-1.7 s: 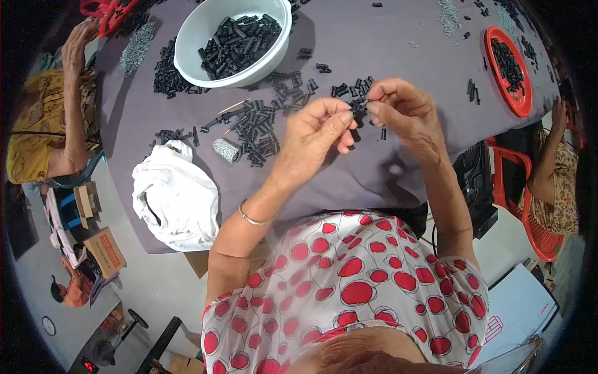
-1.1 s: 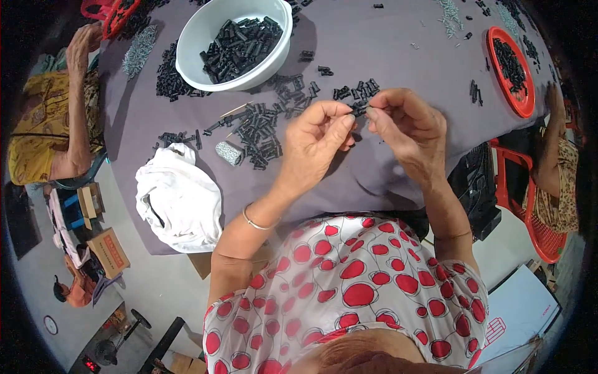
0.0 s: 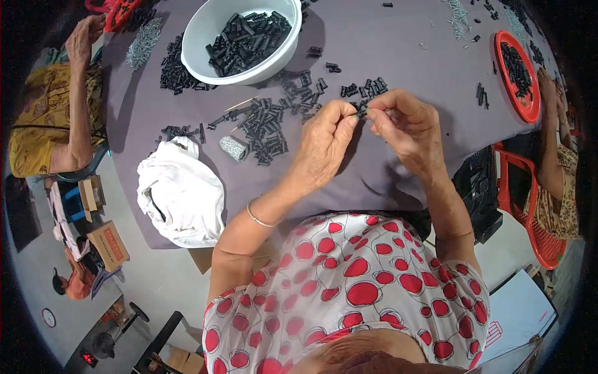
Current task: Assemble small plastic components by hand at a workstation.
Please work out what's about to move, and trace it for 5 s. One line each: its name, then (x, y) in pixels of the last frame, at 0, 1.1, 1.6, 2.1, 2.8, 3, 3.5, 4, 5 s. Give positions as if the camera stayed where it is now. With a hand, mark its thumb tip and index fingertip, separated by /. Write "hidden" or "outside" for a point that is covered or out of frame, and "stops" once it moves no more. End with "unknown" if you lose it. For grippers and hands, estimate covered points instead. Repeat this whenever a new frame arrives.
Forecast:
black plastic sleeve component: (362, 110) (366, 120) (361, 117) (362, 128) (366, 124) (367, 123) (371, 120) (375, 108) hidden
small black pick tool: hidden (378, 127) (366, 140) (367, 145) (374, 139) (374, 142) (382, 125) (390, 106) (394, 89)
left hand: (349, 118)/(350, 121) (355, 120)/(366, 123) (352, 117)/(357, 122) (355, 128)/(360, 131) (361, 123)/(362, 135) (361, 129)/(363, 136) (362, 123)/(367, 126) (377, 144)/(371, 138) (377, 180)/(378, 159)
right hand: (372, 114)/(375, 111) (360, 135)/(369, 112) (355, 135)/(363, 108) (358, 138)/(363, 117) (362, 132)/(372, 129) (359, 134)/(371, 131) (380, 127)/(376, 113) (386, 114)/(384, 104) (378, 86)/(374, 79)

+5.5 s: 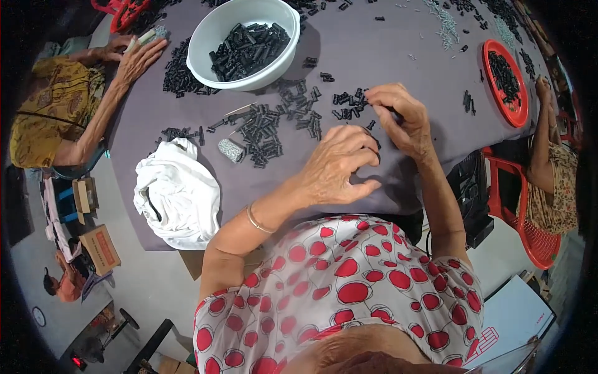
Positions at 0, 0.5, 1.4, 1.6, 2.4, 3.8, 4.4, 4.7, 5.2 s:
small black pick tool: (393, 114) (381, 129) (363, 87) (363, 82) (355, 92) (350, 39) (401, 93) (379, 107) hidden
short black plastic connector: (310, 63) (310, 63) (310, 63) (310, 63) hidden (336, 39) hidden hidden hidden
left hand: (369, 183)/(370, 164) (370, 178)/(375, 158) (373, 178)/(376, 161) (373, 179)/(376, 163) (368, 177)/(373, 164) (370, 168)/(373, 160) (367, 170)/(371, 161) (366, 169)/(370, 160) (363, 158)/(365, 151)
right hand: (377, 109)/(374, 101) (362, 126)/(356, 117) (342, 89)/(339, 83) (349, 78)/(344, 70) (341, 87)/(331, 74) (343, 44)/(340, 35) (386, 98)/(384, 86) (372, 108)/(366, 97) (380, 116)/(373, 104)

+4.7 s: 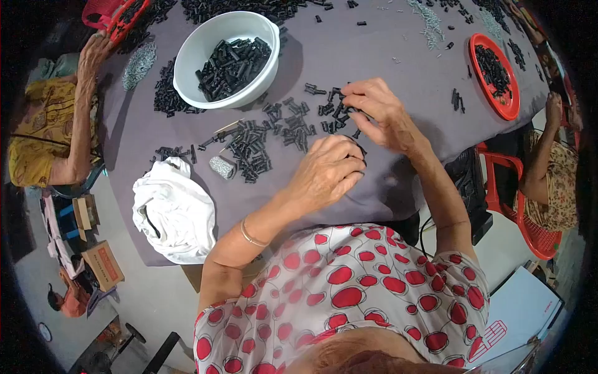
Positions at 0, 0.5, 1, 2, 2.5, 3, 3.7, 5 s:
small silver metal spring: hidden hidden hidden (395, 59) (395, 59) (395, 59) (351, 121) (372, 122)
left hand: (356, 177)/(359, 168) (352, 166)/(353, 160) (340, 146)/(340, 140) (265, 102)/(284, 103) (292, 122)/(304, 126) (319, 134)/(321, 135) (329, 132)/(328, 126) (336, 147)/(334, 142)
right hand: (357, 116)/(351, 105) (366, 123)/(358, 111) (357, 126)/(349, 113) (345, 145)/(336, 129) (395, 113)/(393, 100) (400, 65)/(400, 58) (358, 122)/(363, 113) (380, 125)/(383, 118)

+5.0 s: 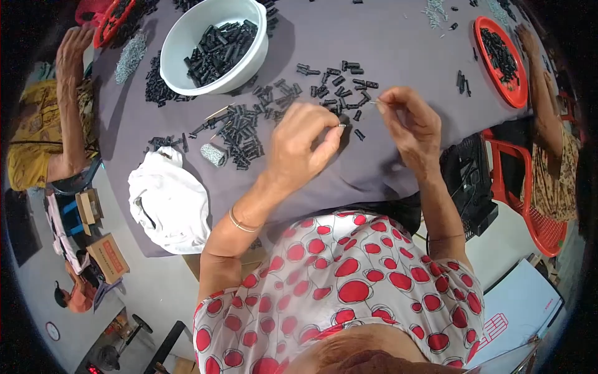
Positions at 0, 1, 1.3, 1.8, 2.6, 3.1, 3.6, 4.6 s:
small black pick tool: hidden hidden hidden (431, 90) (415, 58) (412, 87) (405, 122) (409, 105)
left hand: (334, 128)/(331, 124) (337, 140)/(340, 133) (338, 142)/(340, 134) (338, 142)/(339, 135) (337, 142)/(339, 134) (337, 139)/(339, 132) (331, 127)/(332, 119) (300, 102)/(307, 101)
right hand: (381, 106)/(384, 99) (413, 29)/(429, 15) (395, 58)/(403, 36) (421, 80)/(420, 66) (405, 53)/(406, 52) (404, 75)/(408, 66) (392, 111)/(394, 103) (401, 97)/(397, 85)

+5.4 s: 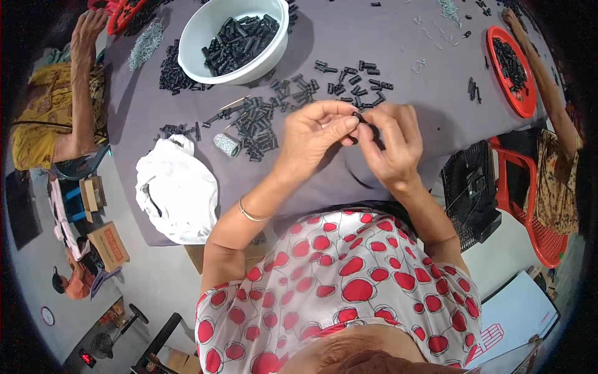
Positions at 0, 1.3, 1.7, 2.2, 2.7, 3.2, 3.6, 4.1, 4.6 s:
black plastic sleeve component: (357, 117) (321, 87) (329, 92) (354, 114) (355, 116) (360, 119) (357, 118) (357, 117) (348, 105)
left hand: (349, 121)/(351, 109) (314, 91)/(317, 86) (322, 97)/(326, 90) (349, 120)/(349, 113) (347, 124)/(348, 114) (350, 120)/(355, 114) (349, 121)/(354, 114) (347, 119)/(353, 113) (338, 108)/(346, 102)
right hand: (366, 126)/(370, 118) (359, 129)/(357, 119) (360, 126)/(356, 120) (371, 122)/(369, 110) (373, 127)/(371, 110) (376, 122)/(373, 111) (371, 126)/(368, 112) (381, 122)/(380, 109) (372, 142)/(377, 130)

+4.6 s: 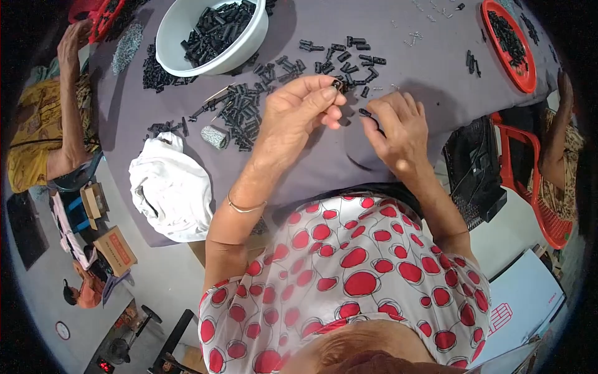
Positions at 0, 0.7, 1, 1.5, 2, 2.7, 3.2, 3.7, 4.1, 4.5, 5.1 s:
black plastic sleeve component: (337, 85) (357, 106) (358, 104) (355, 103) (351, 99) (343, 92) (350, 97) (346, 94) (345, 99) (345, 105) (349, 110)
small black pick tool: (370, 117) (375, 104) (372, 101) hidden hidden hidden (365, 120) (358, 125) (356, 127) (354, 128) (360, 125)
left hand: (327, 88)/(335, 82) (348, 108)/(351, 102) (348, 108)/(352, 100) (347, 106)/(352, 100) (344, 107)/(348, 99) (335, 97)/(344, 94) (334, 98)/(349, 95) (335, 97)/(343, 97) (338, 102)/(345, 104) (342, 108)/(345, 107) (327, 97)/(346, 105)
right hand: (368, 122)/(371, 110) (379, 112)/(379, 101) (376, 108)/(376, 97) (373, 104)/(374, 95) (367, 98)/(367, 91) (353, 106)/(351, 88) (350, 110)/(354, 85) (345, 111)/(349, 80) (343, 118)/(345, 90) (342, 119)/(351, 107) (350, 112)/(358, 109)

